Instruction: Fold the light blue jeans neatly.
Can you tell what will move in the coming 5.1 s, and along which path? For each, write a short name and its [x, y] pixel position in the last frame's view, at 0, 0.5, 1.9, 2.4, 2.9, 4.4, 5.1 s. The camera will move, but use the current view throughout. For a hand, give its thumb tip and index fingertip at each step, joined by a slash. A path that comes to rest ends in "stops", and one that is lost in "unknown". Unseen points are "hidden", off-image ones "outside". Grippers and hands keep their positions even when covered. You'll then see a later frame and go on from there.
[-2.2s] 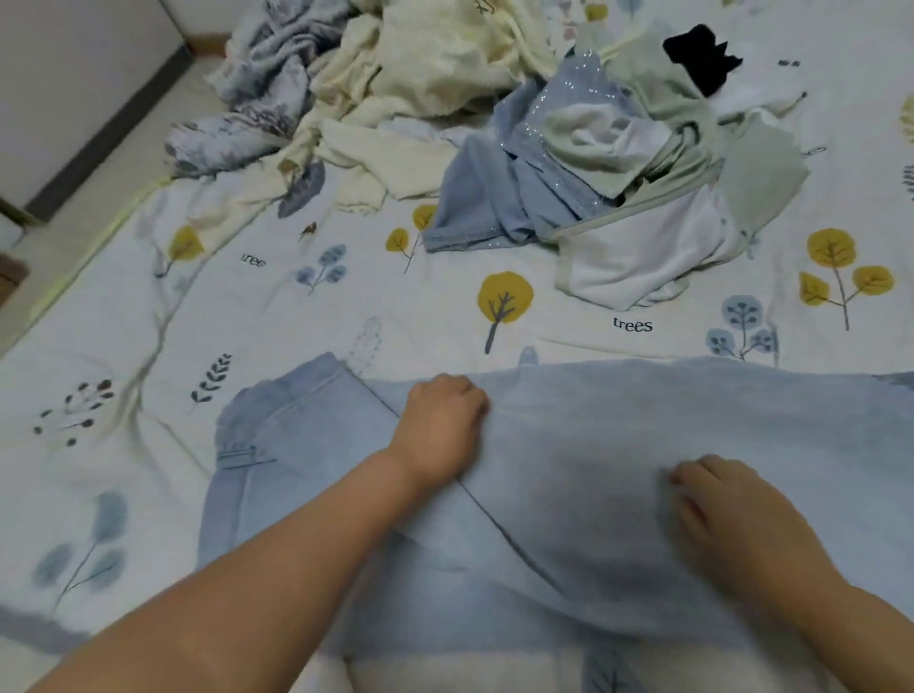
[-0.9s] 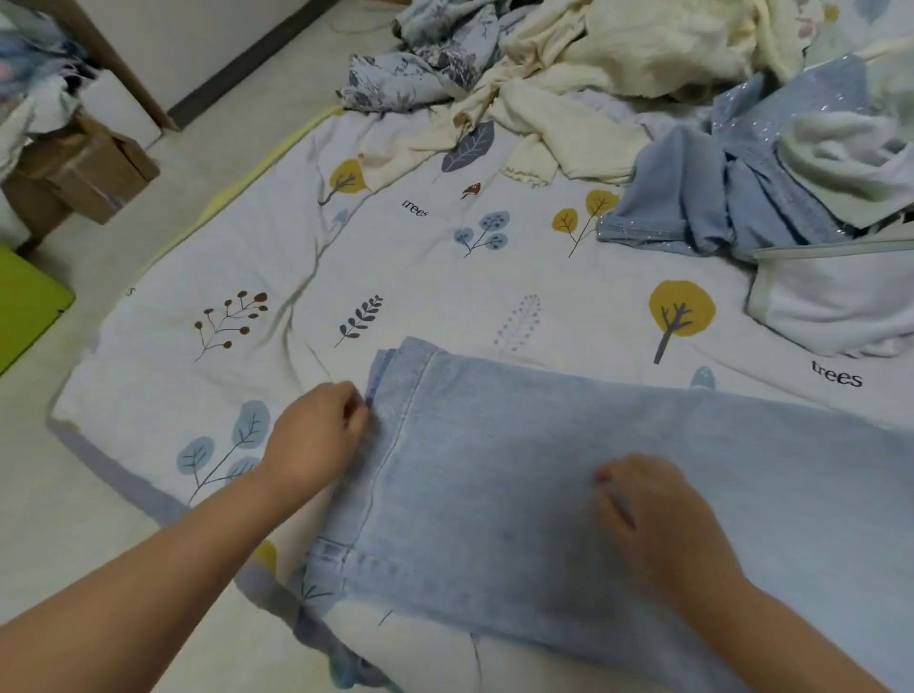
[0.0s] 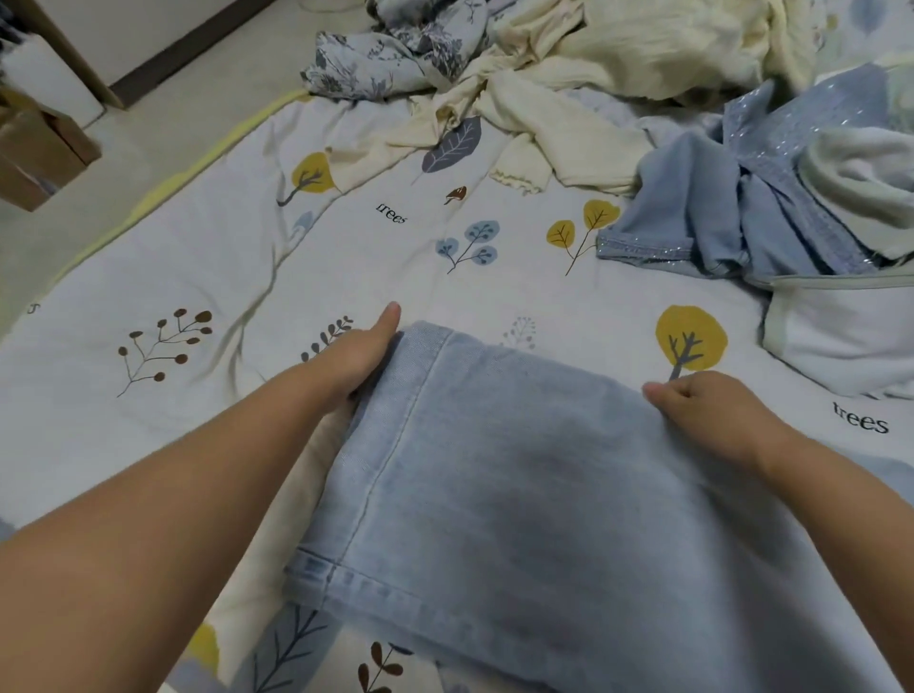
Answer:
light blue jeans: [657, 557] [649, 529] [617, 527] [673, 583] [662, 563] [742, 595] [681, 535]
left hand: [398, 299]/[402, 357] [399, 324]/[401, 314] [449, 353]/[452, 312] [388, 508]/[368, 523] [420, 378]/[416, 364] [407, 539]/[442, 492] [438, 296]/[403, 308]
right hand: [639, 383]/[667, 429] [658, 355]/[679, 361] [585, 431]/[545, 407] [533, 472]/[545, 502] [613, 423]/[612, 412] [704, 523]/[713, 504] [709, 400]/[727, 392]

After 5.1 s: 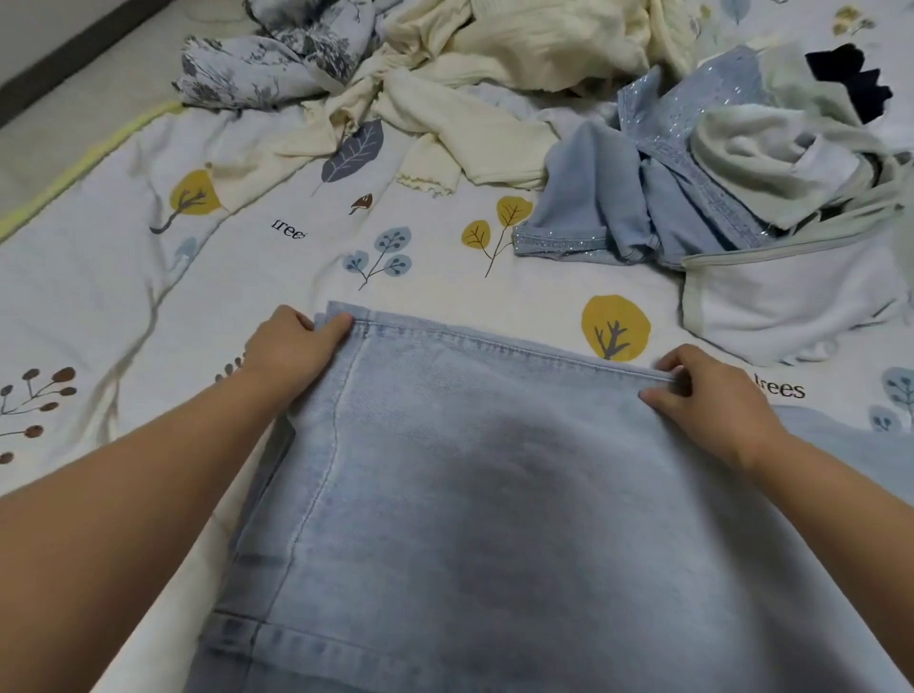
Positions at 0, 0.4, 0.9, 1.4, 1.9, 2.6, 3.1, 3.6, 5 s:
light blue jeans: [628, 536] [606, 524] [668, 517] [645, 547] [641, 567] [626, 543] [601, 518] [660, 490] [711, 559]
left hand: [349, 315]/[313, 333] [348, 347]/[323, 318] [250, 459]/[242, 487] [250, 589]/[213, 613] [179, 628]/[153, 665] [338, 365]/[303, 356] [330, 329]/[299, 338] [409, 344]/[379, 298] [342, 328]/[353, 323]
right hand: [640, 389]/[655, 378] [650, 372]/[670, 383] [557, 506]/[549, 475] outside/[449, 689] outside [646, 373]/[649, 357] [620, 361]/[640, 355] [524, 429]/[557, 380] [374, 600]/[387, 537]

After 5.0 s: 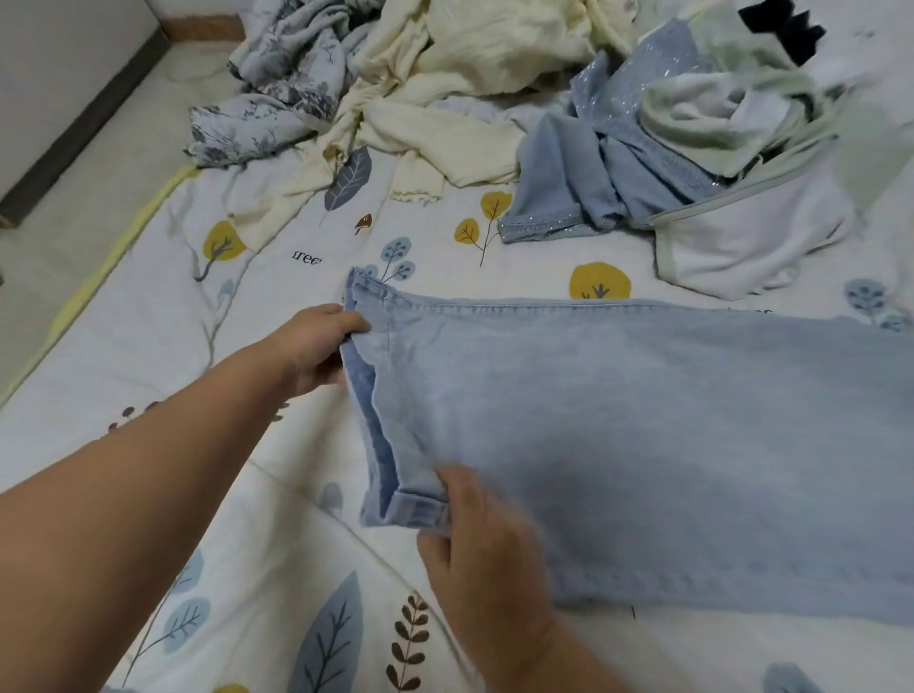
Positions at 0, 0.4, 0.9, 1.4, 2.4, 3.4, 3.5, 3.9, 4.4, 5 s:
light blue jeans: [685, 450] [883, 466] outside outside [900, 480] [888, 483] [883, 482] outside outside [759, 473]
left hand: [368, 329]/[376, 324] [559, 243]/[560, 230] [833, 281]/[839, 276] [690, 302]/[667, 289] [662, 382]/[651, 323] [888, 399]/[880, 347] [886, 398]/[878, 346] [878, 394]/[862, 343] [763, 214]/[823, 299] [644, 427]/[592, 393]
right hand: [432, 515]/[433, 467] [685, 502]/[715, 482] [896, 566]/outside outside [673, 564]/[676, 510] outside outside outside outside/[852, 439] [880, 462]/[906, 411]

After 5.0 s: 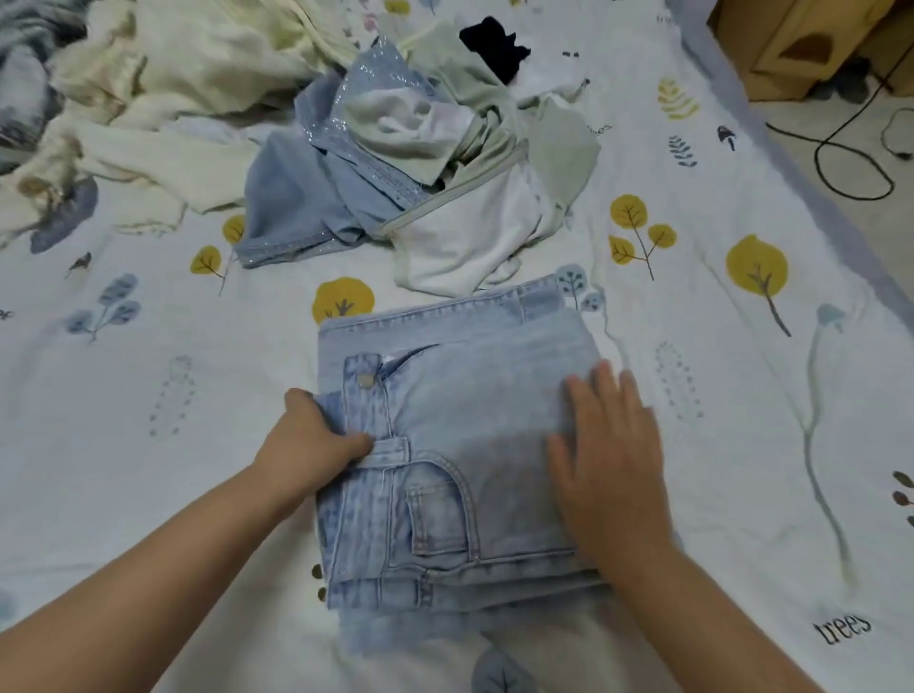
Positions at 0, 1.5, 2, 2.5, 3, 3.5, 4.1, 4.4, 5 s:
light blue jeans: [471, 464] [487, 472] [481, 471] [491, 461] [499, 456] [456, 445] [63, 440] outside outside
left hand: [374, 440]/[328, 414] [499, 394]/[492, 345] [471, 480]/[454, 429] [368, 400]/[293, 375] [392, 435]/[352, 421] [276, 408]/[228, 391] outside outside outside
right hand: [555, 434]/[574, 382] [515, 370]/[538, 312] [512, 498]/[520, 442] [587, 408]/[610, 376] [567, 423]/[562, 401] [519, 389]/[514, 342] outside outside outside

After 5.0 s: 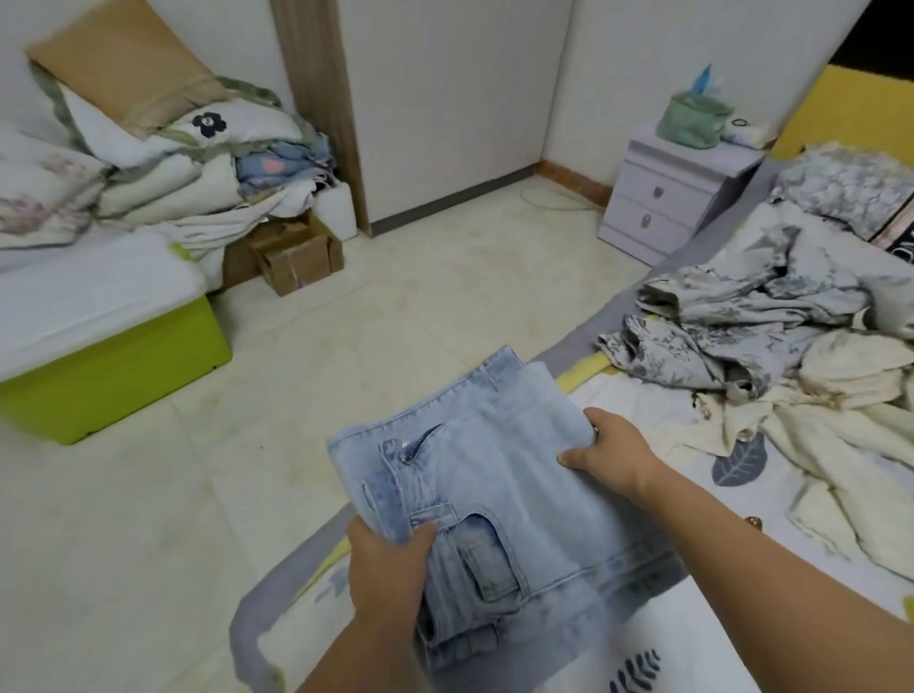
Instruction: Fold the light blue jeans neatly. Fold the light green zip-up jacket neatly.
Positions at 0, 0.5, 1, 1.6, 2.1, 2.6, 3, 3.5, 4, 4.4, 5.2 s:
light blue jeans: [493, 507] [490, 524] [492, 525] [495, 488] stops
left hand: [431, 514]/[383, 513] [428, 548]/[359, 520] [465, 502]/[453, 455] [493, 504]/[491, 501] [593, 585]/[569, 583] outside outside outside outside outside unknown
right hand: [555, 457]/[568, 442] [558, 444]/[581, 405] [497, 477]/[517, 436] [535, 507]/[525, 505] [722, 667]/[709, 651] outside outside outside outside outside unknown

